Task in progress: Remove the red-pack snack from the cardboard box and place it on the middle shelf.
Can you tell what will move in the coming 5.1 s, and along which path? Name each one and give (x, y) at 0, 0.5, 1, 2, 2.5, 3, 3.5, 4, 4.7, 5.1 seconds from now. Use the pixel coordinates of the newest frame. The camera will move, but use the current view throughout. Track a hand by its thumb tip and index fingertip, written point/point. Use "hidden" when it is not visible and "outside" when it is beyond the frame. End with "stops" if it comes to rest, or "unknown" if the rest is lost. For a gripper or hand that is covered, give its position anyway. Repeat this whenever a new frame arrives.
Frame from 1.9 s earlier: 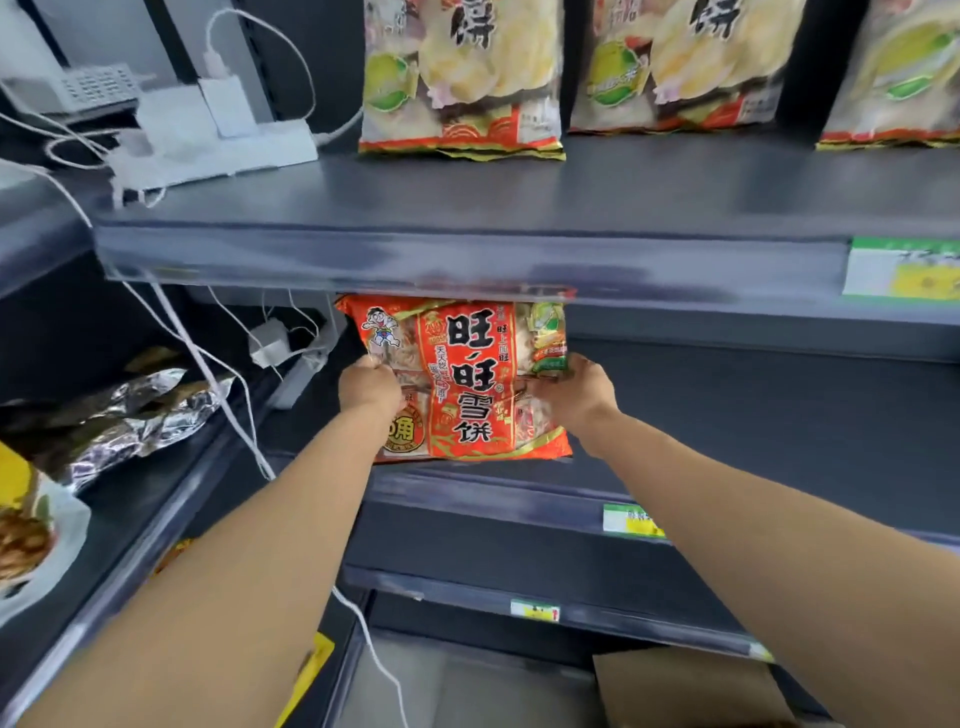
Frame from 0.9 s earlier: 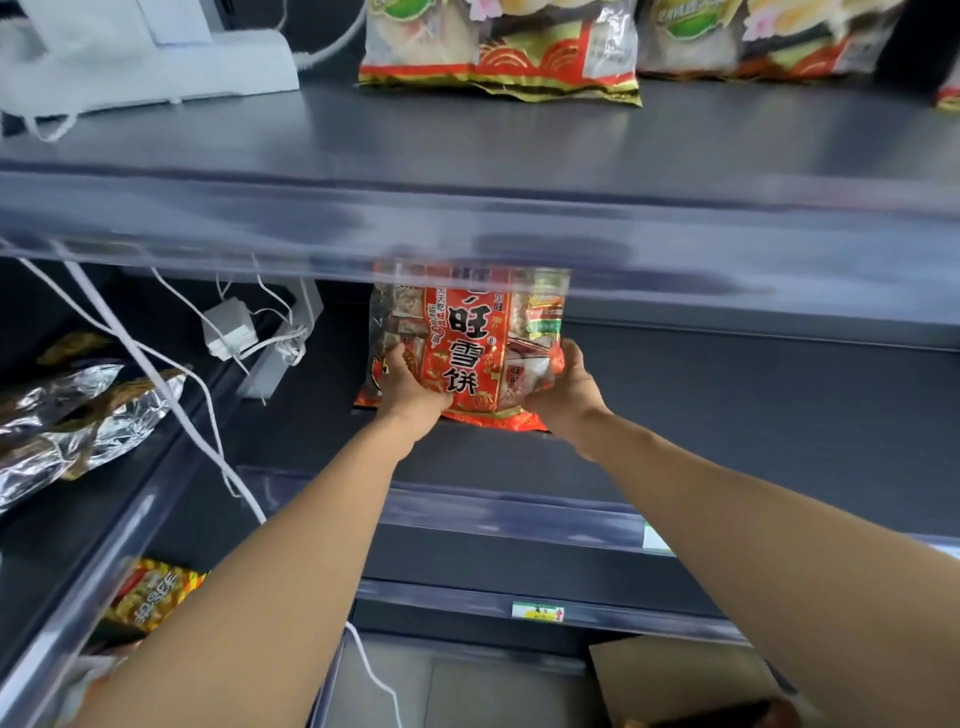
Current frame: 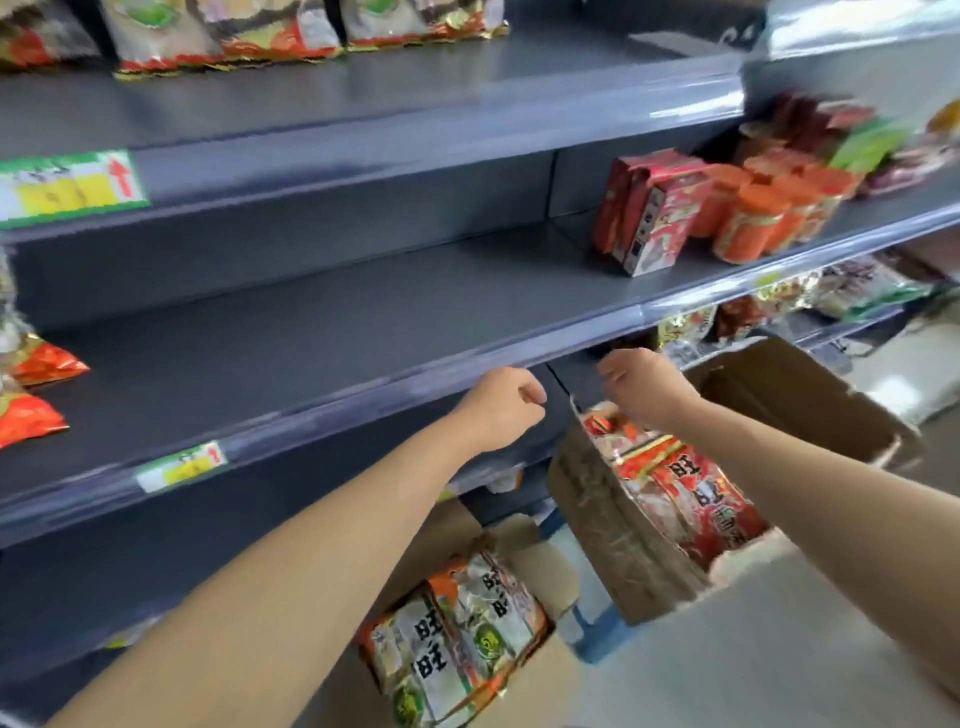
red rice cracker pack: (694, 495) (717, 481) (689, 497) (708, 449) (713, 448) (708, 379) (399, 310) (194, 298) (182, 277) (173, 262)
left hand: (536, 408)/(545, 403) (690, 465)/(667, 454) (659, 472)/(635, 471) (635, 456)/(595, 459) (678, 459)/(660, 456) (675, 399)/(628, 384) (341, 351)/(312, 335) (58, 317)/(24, 299) (79, 316)/(25, 284) (100, 314)/(61, 284)
right hand: (610, 385)/(597, 378) (781, 450)/(776, 456) (719, 477)/(725, 478) (771, 398)/(764, 404) (779, 399)/(772, 403) (813, 350)/(797, 354) (468, 306)/(474, 282) (213, 294)/(220, 260) (148, 287)/(202, 242) (161, 306)/(171, 267)

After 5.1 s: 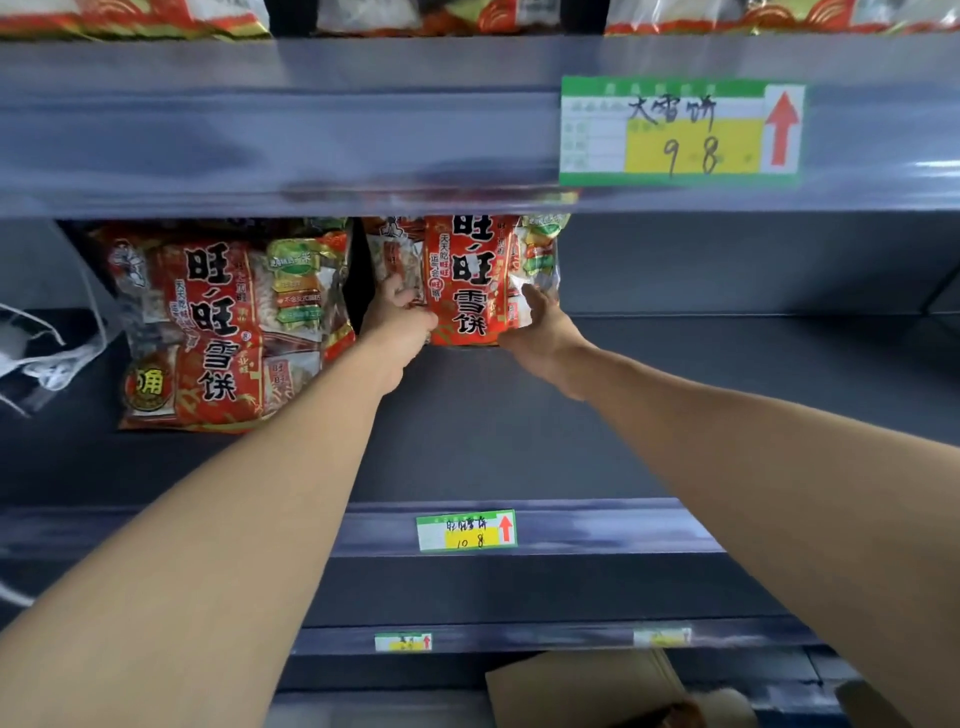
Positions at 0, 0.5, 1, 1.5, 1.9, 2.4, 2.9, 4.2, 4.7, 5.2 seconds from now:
red rice cracker pack: (465, 275) (462, 303) stops
red rice cracker pack: outside outside outside outside outside outside (775, 386) (453, 331) stops
left hand: (434, 320)/(402, 278) (678, 434)/(714, 420) outside outside outside outside (766, 434)/(687, 390) (535, 375)/(537, 367) outside outside
right hand: (501, 327)/(514, 284) (756, 436)/(721, 406) outside outside outside outside (934, 404)/(952, 359) (629, 378)/(603, 365) outside outside

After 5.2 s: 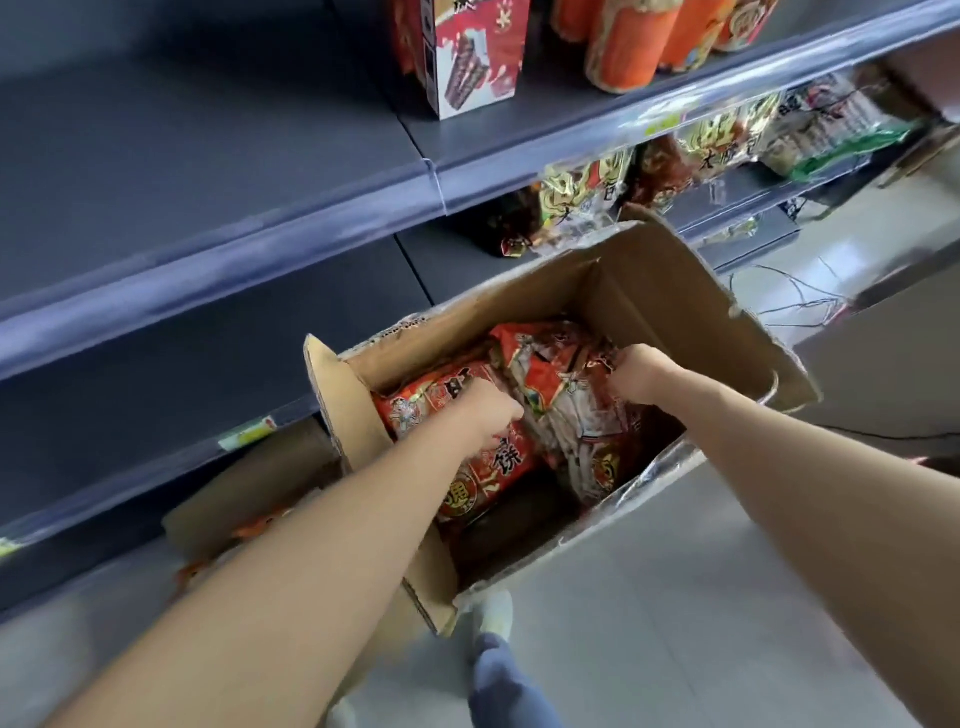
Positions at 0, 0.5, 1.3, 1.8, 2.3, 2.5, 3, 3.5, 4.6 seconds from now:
red rice cracker pack: (570, 405) (581, 399) (488, 333) outside outside outside outside outside outside
left hand: (517, 415)/(515, 416) (587, 390)/(538, 401) (420, 256)/(429, 234) outside outside outside outside outside (450, 422)/(433, 432)
right hand: (610, 381)/(615, 383) (628, 392)/(627, 391) (563, 352)/(538, 319) outside outside outside outside outside (492, 418)/(497, 414)

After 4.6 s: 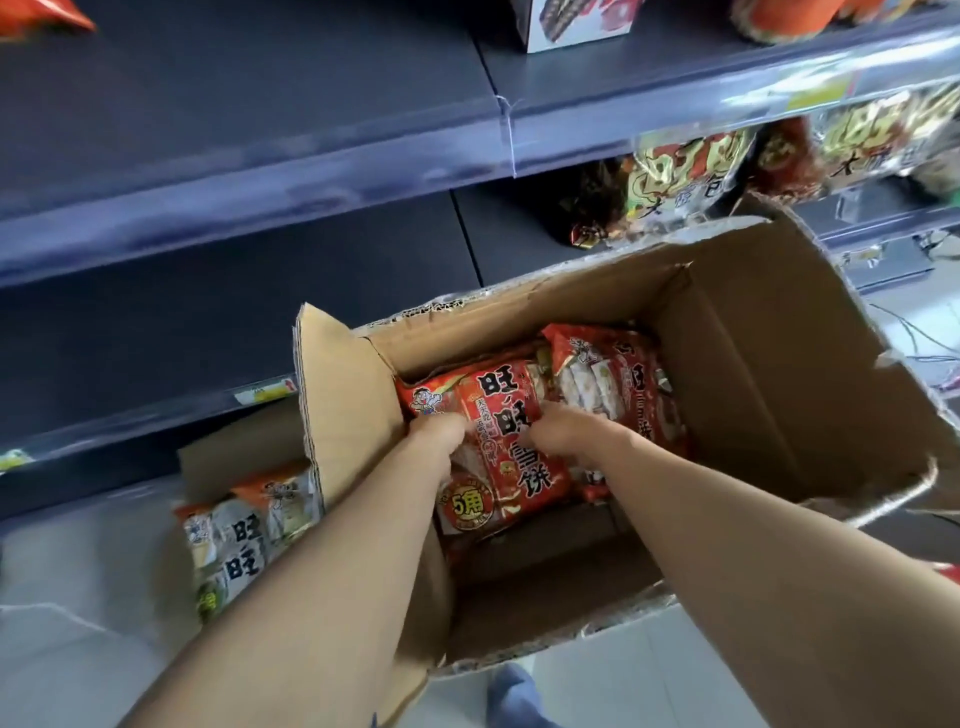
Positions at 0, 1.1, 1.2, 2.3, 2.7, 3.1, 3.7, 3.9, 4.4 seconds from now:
red rice cracker pack: (492, 438) (450, 294) (305, 205) outside outside stops
red rice cracker pack: (615, 390) (615, 390) (615, 390) (615, 390) (615, 390) (615, 390) (601, 431) (598, 435) (608, 410)
left hand: (477, 426)/(456, 433) (304, 244)/(306, 218) (72, 128)/outside outside outside (274, 158)/(317, 134) (567, 414)/(533, 412) (595, 410)/(552, 422) (566, 392)/(546, 358)
right hand: (526, 432)/(533, 427) (506, 327)/(539, 318) (437, 255)/(465, 262) outside outside (456, 173)/(463, 142) (662, 397)/(654, 400) (650, 420)/(647, 417) (681, 410)/(678, 406)

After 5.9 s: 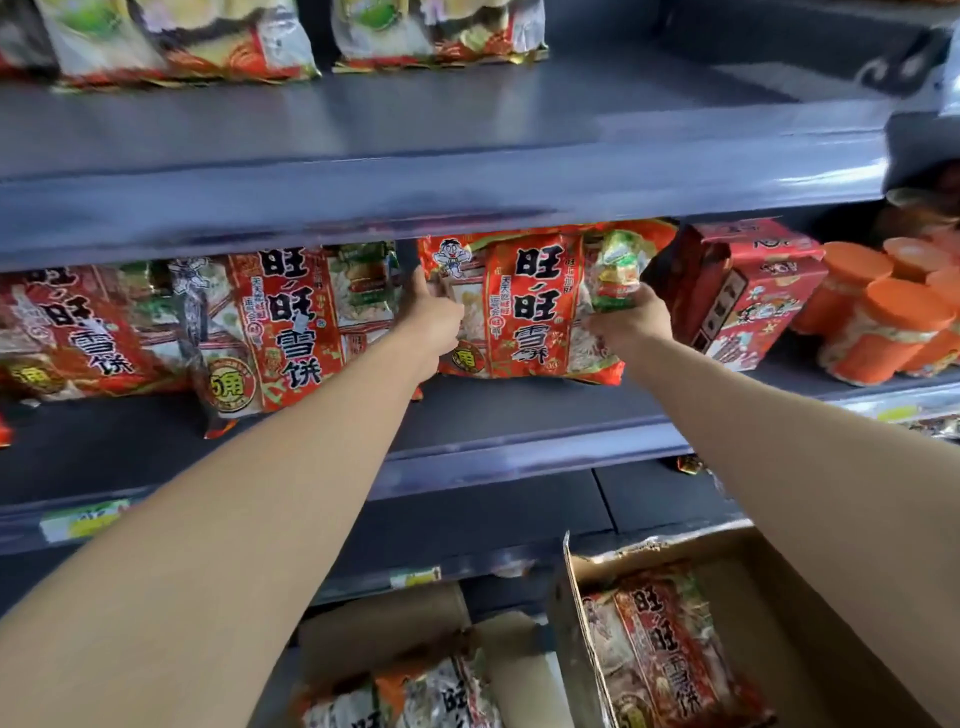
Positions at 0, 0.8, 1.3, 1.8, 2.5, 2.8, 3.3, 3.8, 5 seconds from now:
red rice cracker pack: (537, 303) (509, 249) (521, 308) (521, 308) (521, 308) (521, 308) (521, 308) (521, 308) hidden
red rice cracker pack: (660, 653) (660, 653) (660, 653) (677, 668) (690, 661) (737, 655) (792, 598) (574, 362) (492, 291)
left hand: (455, 310)/(416, 263) (472, 321)/(467, 296) (655, 536)/(665, 517) (636, 639)/(620, 633) (651, 644)/(637, 645) (696, 641)/(653, 622) (708, 571)/(678, 550) (497, 385)/(457, 348) (430, 398)/(433, 365)
right hand: (575, 310)/(603, 291) (551, 292)/(562, 279) (718, 517)/(692, 510) (733, 650)/(736, 656) (719, 646)/(723, 652) (786, 658)/(788, 652) (884, 585)/(882, 581) (665, 372)/(663, 365) (512, 397)/(510, 362)

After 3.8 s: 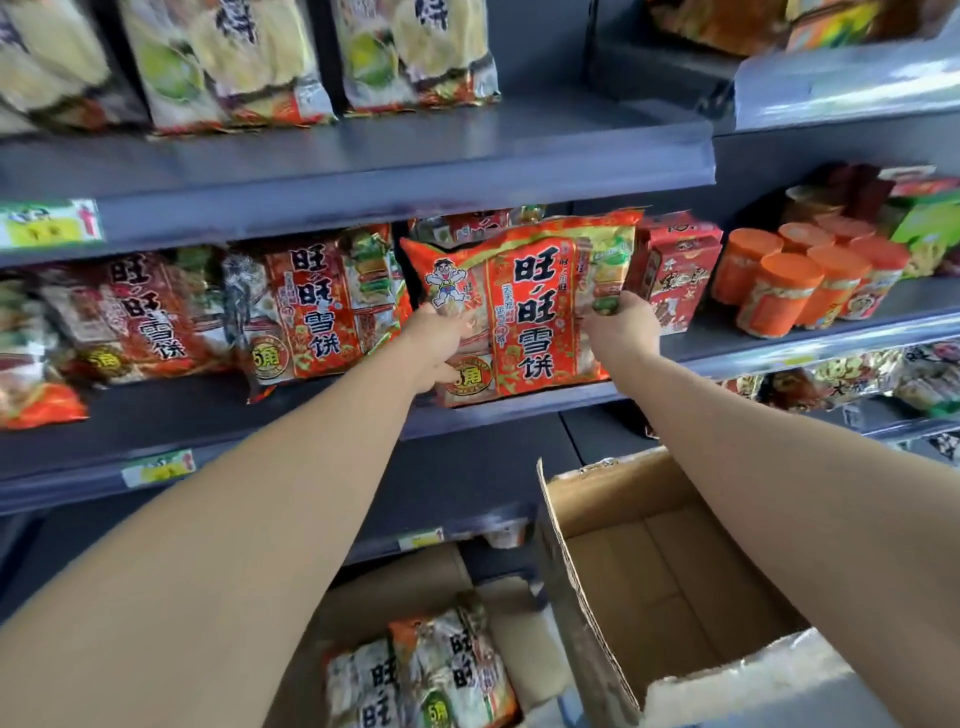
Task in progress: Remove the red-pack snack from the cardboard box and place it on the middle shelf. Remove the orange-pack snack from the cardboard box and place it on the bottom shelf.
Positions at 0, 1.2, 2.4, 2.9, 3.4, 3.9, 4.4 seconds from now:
red rice cracker pack: (528, 308) (470, 270) hidden hidden hidden hidden hidden
orange and white cracker pack: (453, 668) (453, 668) (417, 676) (443, 666) (421, 618) (399, 499) (378, 461)
left hand: (475, 326)/(445, 308) (427, 348)/(428, 328) (396, 671)/(387, 669) (435, 628)/(429, 637) (413, 601)/(422, 584) (373, 468)/(367, 452) (344, 438)/(340, 433)
right hand: (592, 310)/(591, 307) (490, 348)/(487, 325) (445, 660)/(453, 650) (465, 618)/(485, 628) (468, 593)/(470, 608) (439, 491)/(447, 483) (418, 451)/(421, 451)

